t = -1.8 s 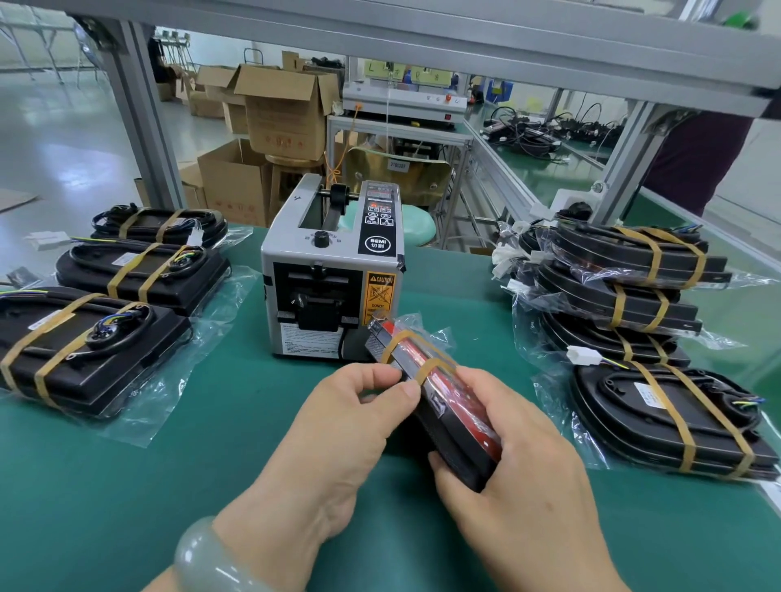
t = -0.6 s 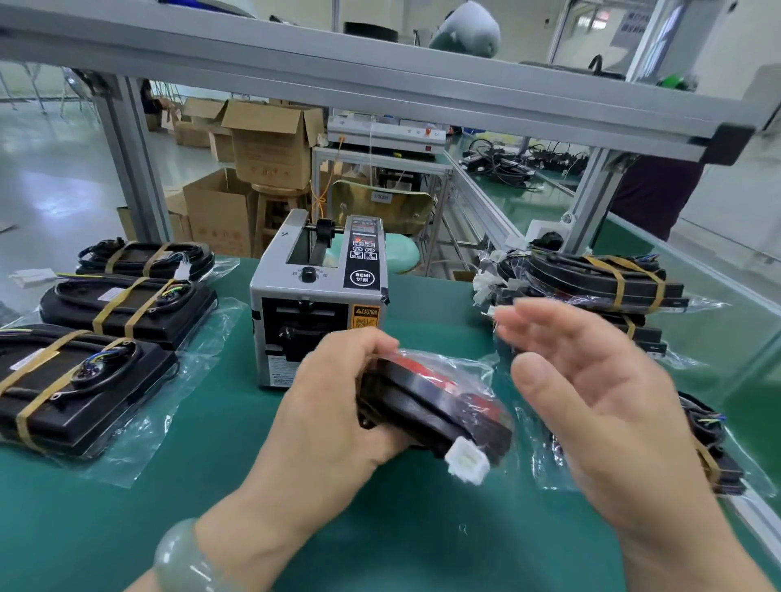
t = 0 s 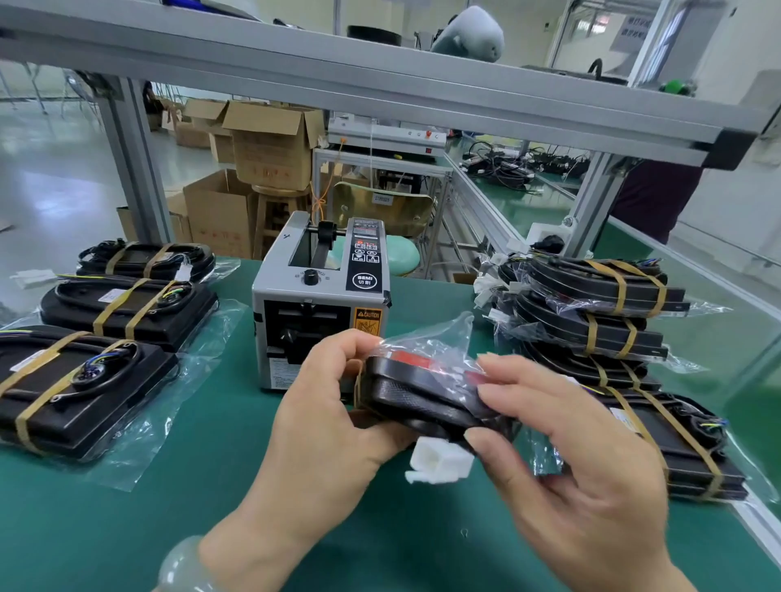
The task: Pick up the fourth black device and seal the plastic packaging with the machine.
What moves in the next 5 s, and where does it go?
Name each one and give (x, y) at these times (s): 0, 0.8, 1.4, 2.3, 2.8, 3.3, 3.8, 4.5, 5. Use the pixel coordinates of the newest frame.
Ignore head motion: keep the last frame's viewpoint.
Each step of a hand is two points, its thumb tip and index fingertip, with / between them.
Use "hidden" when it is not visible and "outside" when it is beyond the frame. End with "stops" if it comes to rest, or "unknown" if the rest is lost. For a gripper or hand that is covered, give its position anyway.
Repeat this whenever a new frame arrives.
black tail light in plastic bag: (433, 393) (446, 400) (443, 423) (436, 426) stops
small piece of clear tape: hidden hidden hidden (333, 352) (391, 395) (391, 399) (390, 400) (390, 399) hidden
left hand: (435, 435)/(399, 345) (390, 421)/(399, 365) (303, 322)/(311, 334) (322, 334)/(328, 361) (411, 399)/(416, 410) (416, 403)/(418, 429) (406, 404)/(419, 414) (403, 403)/(405, 445) (407, 423)/(375, 379)
right hand: (477, 418)/(485, 377) (420, 454)/(445, 371) (409, 469)/(460, 376) (411, 470)/(454, 381) (415, 473)/(463, 378) (411, 473)/(459, 381) (411, 469)/(458, 387) (409, 473)/(459, 382) (408, 473)/(454, 381)

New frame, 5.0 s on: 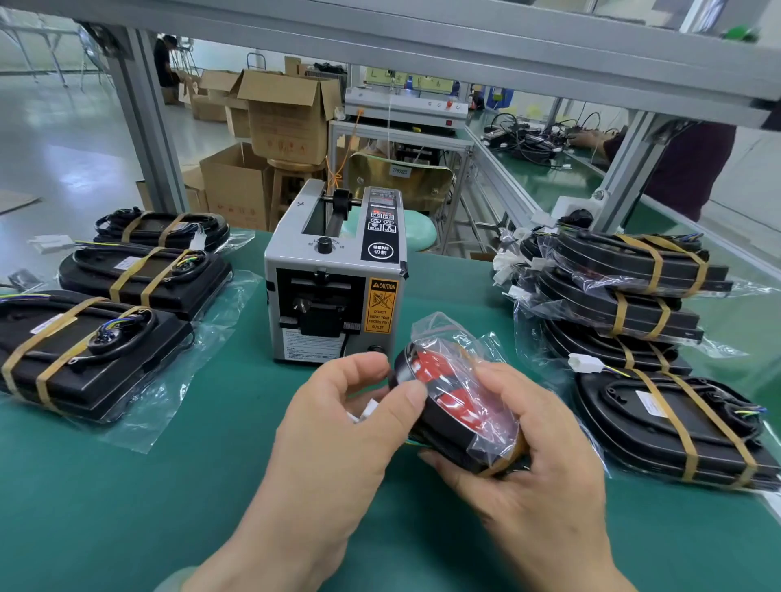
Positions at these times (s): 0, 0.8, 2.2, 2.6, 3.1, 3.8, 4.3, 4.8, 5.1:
black tail light in plastic bag: (459, 405) (431, 396) (434, 399) (421, 391) (422, 395) (422, 397) (421, 399) stops
left hand: (423, 397)/(390, 351) (435, 428)/(418, 347) (408, 349)/(412, 346) (308, 318)/(315, 318) (319, 297)/(326, 303) (315, 294)/(320, 297) (352, 355)/(369, 364) (387, 379)/(410, 390) (390, 379)/(410, 390)
right hand: (422, 447)/(474, 355) (403, 446)/(427, 339) (442, 449)/(404, 369) (425, 447)/(398, 367) (433, 461)/(407, 377) (433, 460)/(408, 378) (425, 464)/(405, 380) (419, 461)/(397, 375) (415, 453)/(392, 366)

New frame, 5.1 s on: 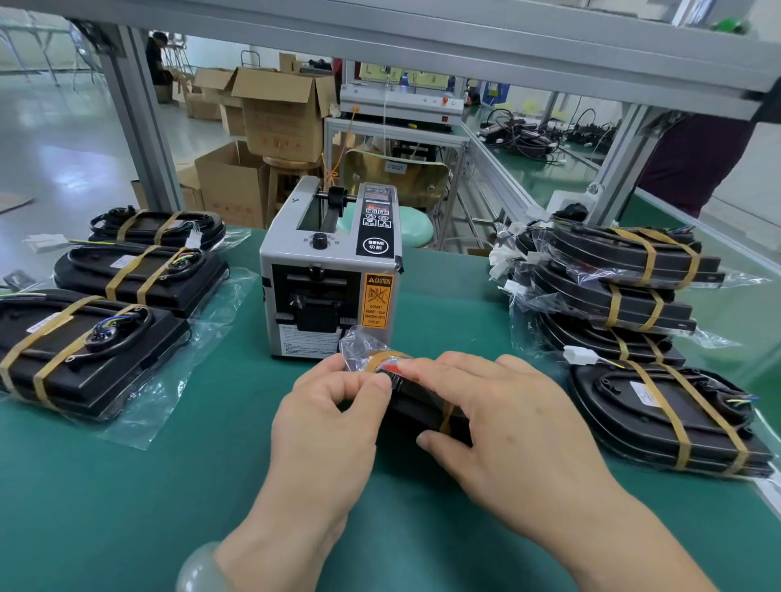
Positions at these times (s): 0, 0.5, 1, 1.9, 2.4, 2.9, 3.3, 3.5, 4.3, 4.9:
black tail light in plastic bag: (417, 397) (416, 400) (417, 401) (417, 397) (419, 396) (419, 397) (419, 398) (420, 399) (417, 394) (458, 388)
left hand: (385, 373)/(405, 382) (387, 371)/(404, 366) (393, 373)/(399, 396) (385, 367)/(407, 378) (384, 367)/(405, 393) (386, 368)/(407, 386) (386, 368)/(403, 389) (388, 371)/(401, 390) (393, 360)/(367, 338) (405, 403)/(434, 339)
right hand: (410, 445)/(388, 359) (412, 446)/(389, 359) (411, 448)/(389, 361) (414, 443)/(389, 357) (412, 442)/(389, 358) (412, 439)/(391, 353) (411, 441)/(391, 353) (410, 440)/(390, 351) (416, 447)/(398, 364) (497, 414)/(516, 392)

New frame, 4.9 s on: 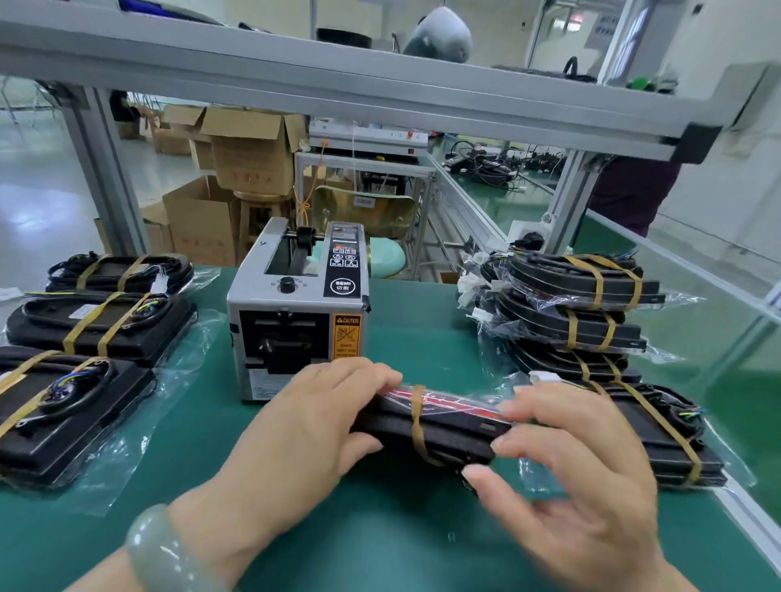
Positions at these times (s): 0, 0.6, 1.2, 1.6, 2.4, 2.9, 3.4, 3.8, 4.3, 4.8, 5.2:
black tail light in plastic bag: (427, 425) (390, 420) (389, 430) (392, 434) (393, 439) (396, 443) (396, 440) (396, 442) (392, 444) (389, 452) (387, 452)
left hand: (379, 442)/(403, 376) (269, 348)/(282, 345) (284, 332)/(287, 345) (271, 342)/(282, 352) (433, 458)/(448, 458) (443, 459)/(456, 478) (443, 457)/(460, 470) (451, 463)/(458, 460) (476, 476)/(441, 460) (404, 460)/(376, 387) (432, 455)/(396, 404)
right hand: (463, 450)/(481, 426) (409, 497)/(411, 406) (403, 519)/(414, 409) (411, 532)/(417, 405) (414, 494)/(423, 415) (414, 490)/(425, 412) (418, 490)/(428, 413) (418, 489)/(431, 408) (414, 483)/(426, 412) (405, 504)/(418, 419) (395, 503)/(415, 416)

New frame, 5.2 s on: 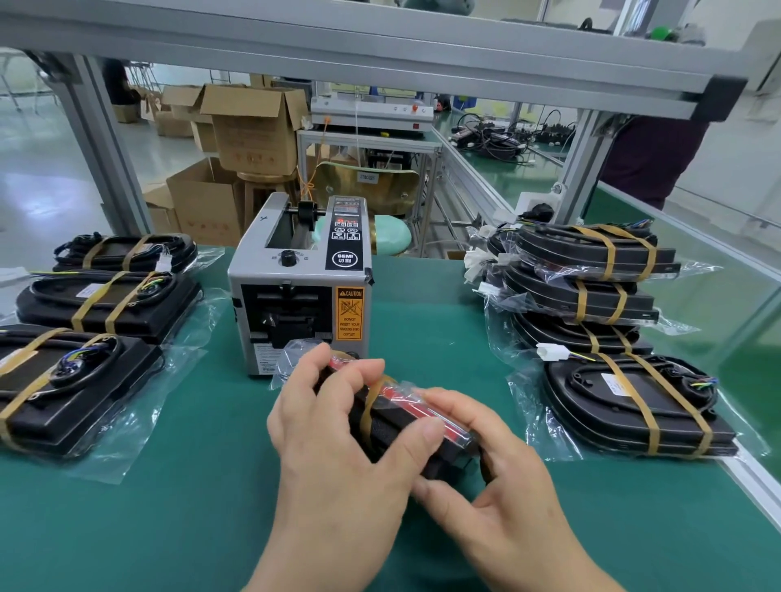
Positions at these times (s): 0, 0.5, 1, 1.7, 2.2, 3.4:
black tail light in plastic bag: (390, 421) (407, 416) (433, 422) (502, 379) (426, 377) hidden
left hand: (436, 424)/(399, 374) (288, 391)/(333, 317) (341, 378)/(365, 336) (262, 349)/(254, 340) (400, 450)/(382, 353) unknown
right hand: (399, 470)/(419, 386) (434, 477)/(445, 399) (532, 444)/(499, 386) (577, 382)/(512, 334) (559, 376)/(484, 335) unknown

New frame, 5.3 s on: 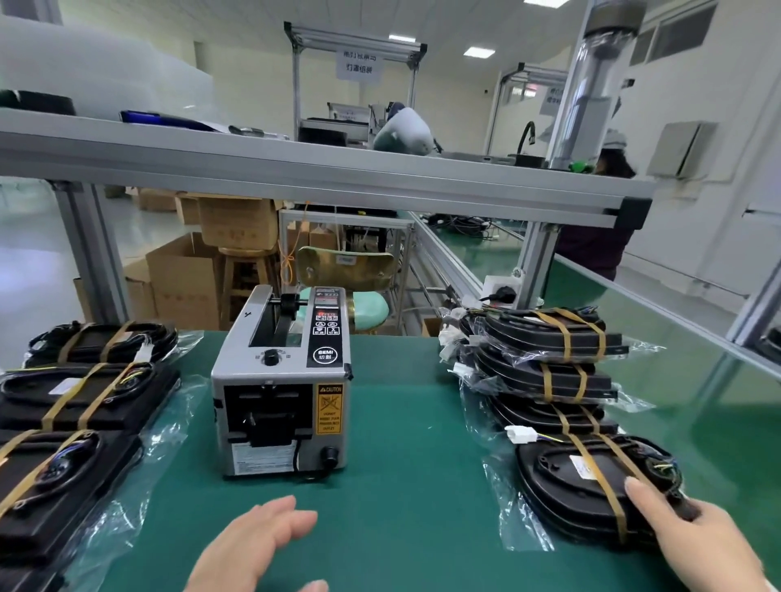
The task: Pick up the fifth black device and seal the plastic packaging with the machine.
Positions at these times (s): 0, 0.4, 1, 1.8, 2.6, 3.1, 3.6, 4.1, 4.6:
black tail light in plastic bag: (604, 488) (524, 477) (362, 485) (355, 499) hidden hidden (353, 561) (361, 524) (349, 524)
right hand: (612, 472)/(629, 511) (569, 496)/(614, 416) (399, 526)/(408, 400) (398, 536)/(430, 383) unknown

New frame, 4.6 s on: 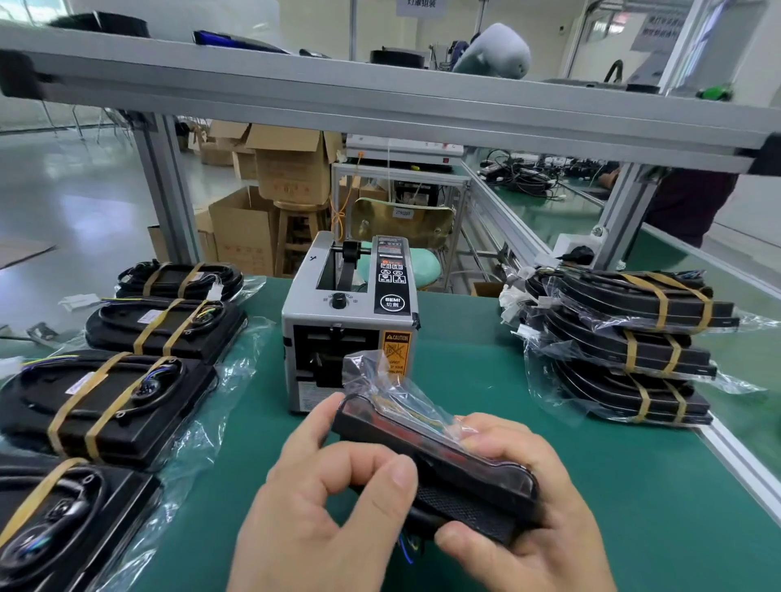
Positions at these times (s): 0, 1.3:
left hand: (416, 521)/(423, 471) (426, 484)/(427, 466)

